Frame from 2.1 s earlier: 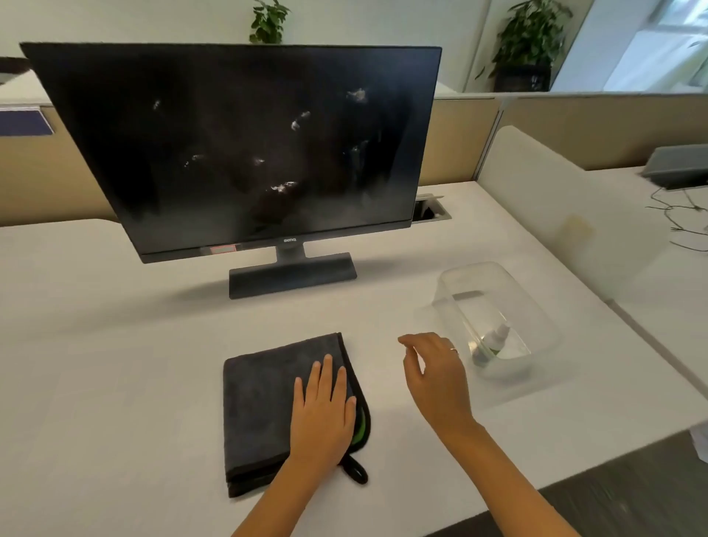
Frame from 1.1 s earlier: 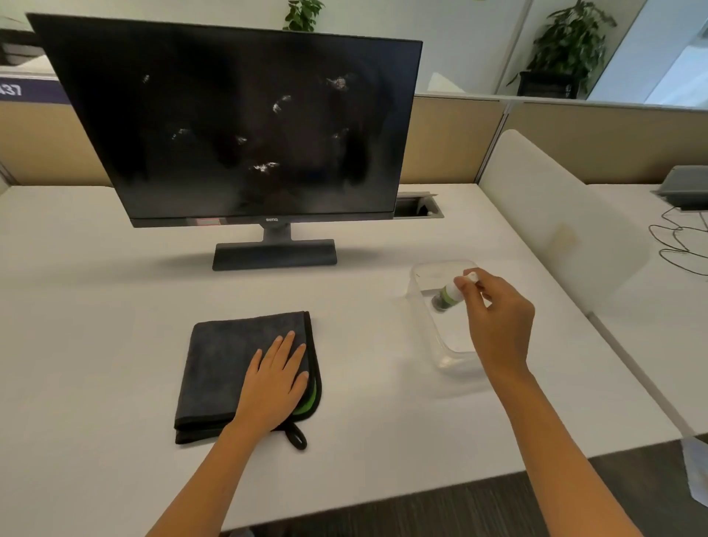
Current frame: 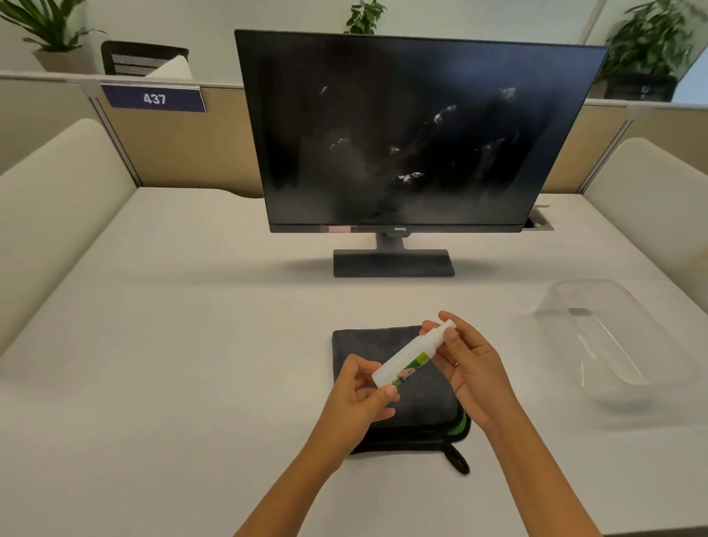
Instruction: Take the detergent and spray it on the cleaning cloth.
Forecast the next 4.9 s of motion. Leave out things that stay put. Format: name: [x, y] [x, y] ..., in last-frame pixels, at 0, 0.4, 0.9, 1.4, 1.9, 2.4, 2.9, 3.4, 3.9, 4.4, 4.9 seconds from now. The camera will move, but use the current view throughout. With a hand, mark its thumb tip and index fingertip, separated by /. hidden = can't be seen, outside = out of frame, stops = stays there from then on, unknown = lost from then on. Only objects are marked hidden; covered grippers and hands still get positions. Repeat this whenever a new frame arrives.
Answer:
small white spray bottle with green label: [410, 357] [402, 365] [393, 365] [379, 371] [386, 356] [405, 346] [391, 373] [373, 389] [358, 349] [373, 333] [411, 348]
left hand: [396, 385]/[382, 370] [382, 387]/[387, 393] [362, 410]/[367, 403] [360, 436]/[349, 410] [363, 440]/[350, 412] [363, 443]/[350, 410] [365, 455]/[353, 410] [346, 489]/[359, 443] [357, 494]/[366, 448] [351, 451]/[363, 412] [348, 449]/[363, 410]
right hand: [447, 333]/[438, 315] [418, 342]/[422, 316] [365, 358]/[384, 313] [375, 379]/[358, 339] [381, 364]/[371, 326] [401, 351]/[396, 317] [387, 378]/[378, 340] [369, 394]/[356, 355] [359, 354]/[343, 324] [373, 339]/[364, 307] [408, 355]/[399, 322]

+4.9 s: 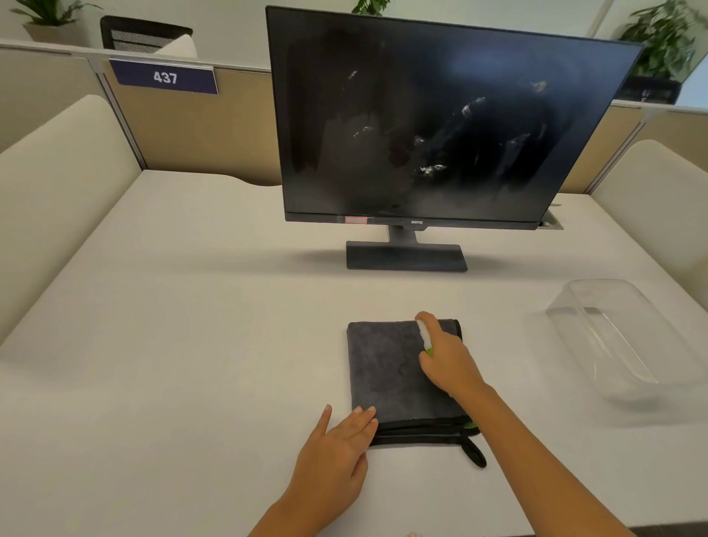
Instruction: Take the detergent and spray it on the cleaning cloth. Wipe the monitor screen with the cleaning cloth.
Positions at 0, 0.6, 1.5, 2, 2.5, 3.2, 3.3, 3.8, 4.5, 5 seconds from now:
dark gray cleaning cloth: [409, 381] [409, 381] [409, 381] [409, 381] [409, 381] [409, 381] [409, 381] [409, 381] [411, 377] [361, 341]
small white spray bottle with green label: [427, 341] [412, 329] [393, 355] [408, 336] [469, 342] [526, 324] stops
left hand: [368, 440]/[382, 402] [367, 440]/[381, 402] [362, 443]/[381, 403] [365, 442]/[382, 404] [423, 445]/[427, 413] [443, 436]/[419, 406] [446, 438]/[421, 409] [409, 394]/[405, 375] [388, 345]/[381, 349] [359, 289]/[364, 299]
right hand: [425, 348]/[416, 315] [409, 336]/[405, 300] [390, 358]/[375, 325] [405, 343]/[396, 307] [458, 332]/[471, 321] [527, 309]/[533, 307] [522, 310]/[531, 305] [522, 331]/[526, 322] [440, 368]/[439, 359] [401, 299]/[392, 288]

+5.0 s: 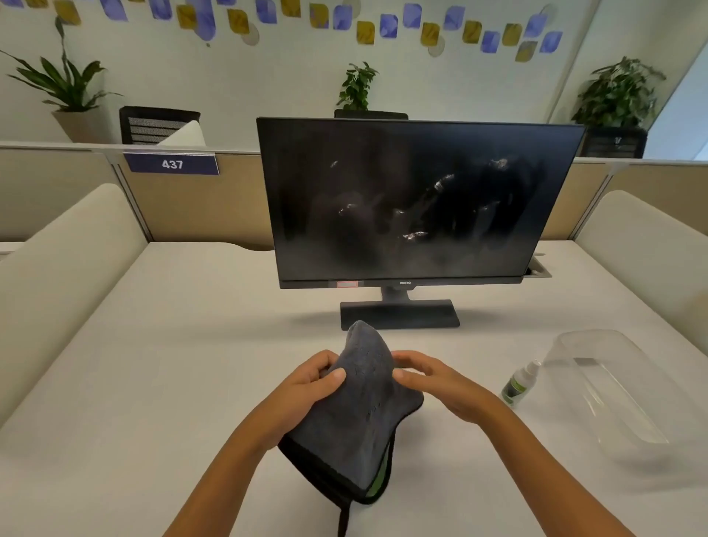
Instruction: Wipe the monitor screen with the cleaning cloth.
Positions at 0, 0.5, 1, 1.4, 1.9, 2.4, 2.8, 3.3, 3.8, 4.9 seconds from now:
dark gray cleaning cloth: [354, 415] [311, 398] [323, 341] [318, 275] [358, 188] [347, 188] [344, 241] [323, 183] [323, 221] [330, 182]
left hand: [347, 365]/[353, 375] [272, 343]/[280, 355] [265, 281]/[271, 279] [259, 209]/[253, 196] [261, 183]/[269, 181] [258, 182]/[278, 175] [257, 186]/[278, 182] [251, 181]/[276, 179] [243, 180]/[277, 181] [258, 186]/[281, 185]
right hand: [390, 370]/[383, 356] [322, 362]/[314, 368] [328, 293]/[313, 307] [330, 238]/[321, 257] [316, 157]/[335, 145] [291, 173]/[304, 132] [297, 233]/[301, 199] [271, 162]/[273, 120] [276, 203]/[274, 169] [292, 159]/[292, 115]

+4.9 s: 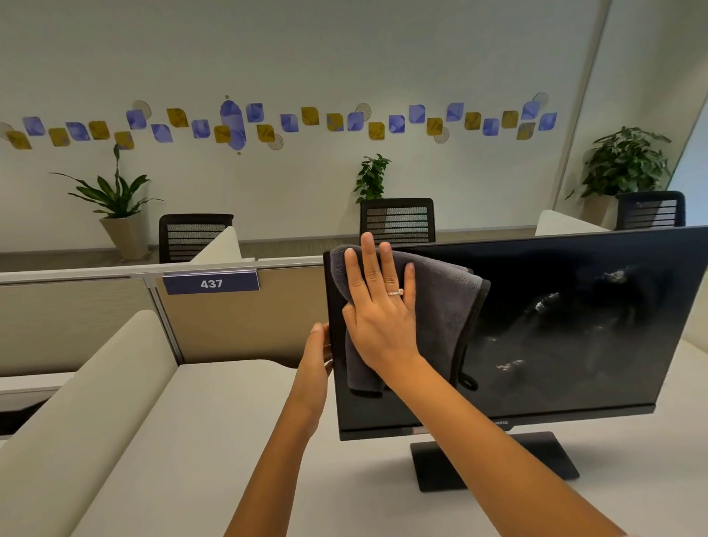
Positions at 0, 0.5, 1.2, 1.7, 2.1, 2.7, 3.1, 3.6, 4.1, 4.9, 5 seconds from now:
dark gray cleaning cloth: [408, 319] [559, 317] [460, 327] [522, 355] [519, 308] [495, 362] [564, 317] [644, 303] [651, 304] [603, 304] [628, 301]
left hand: [319, 328]/[343, 321] [327, 333]/[322, 332] [336, 338]/[324, 328] [344, 334]/[332, 327] [348, 335]/[333, 327] [362, 306]/[324, 295] [503, 235]/[476, 209] [519, 225]/[506, 244] [503, 234]/[500, 235] [493, 230]/[523, 233] [490, 234]/[516, 237]
right hand: [359, 294]/[361, 247] [513, 284]/[533, 240] [395, 309]/[400, 262] [466, 332]/[478, 291] [454, 280]/[468, 238] [440, 344]/[435, 308] [501, 294]/[506, 254] [589, 271]/[605, 232] [598, 264]/[621, 230] [537, 281]/[546, 235] [567, 274]/[582, 230]

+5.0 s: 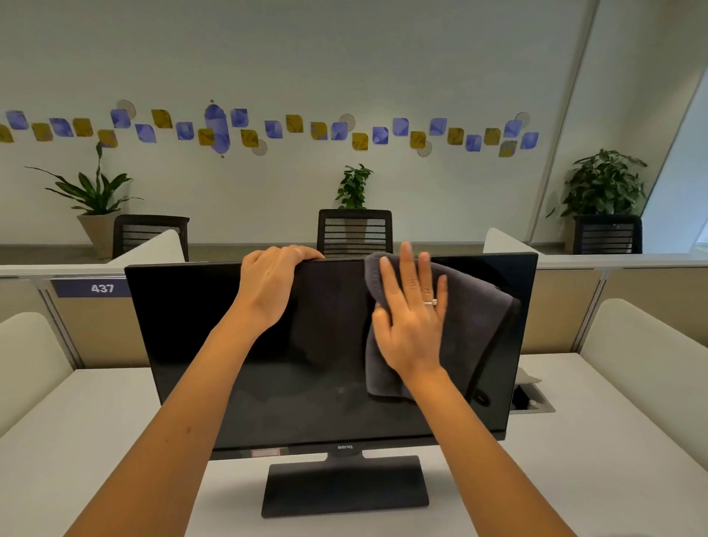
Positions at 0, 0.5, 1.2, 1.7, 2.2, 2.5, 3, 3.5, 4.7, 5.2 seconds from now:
dark gray cleaning cloth: [437, 329] [499, 338] [501, 366] [504, 371] [491, 390] [412, 373] [449, 412] [467, 343] [376, 362] [296, 428]
left hand: [295, 254]/[328, 258] [285, 249]/[321, 259] [288, 258]/[322, 258] [292, 260]/[322, 255] [289, 263]/[323, 256] [291, 261]/[324, 257] [292, 264]/[327, 259] [292, 264]/[323, 257] [168, 302]/[167, 262] [149, 376]/[167, 356]
right hand: [390, 298]/[396, 254] [481, 287]/[515, 255] [496, 309]/[525, 286] [504, 320]/[532, 296] [470, 337]/[501, 318] [361, 338]/[382, 300] [406, 376]/[431, 340] [429, 296]/[456, 263] [340, 322]/[361, 291] [263, 408]/[259, 372]

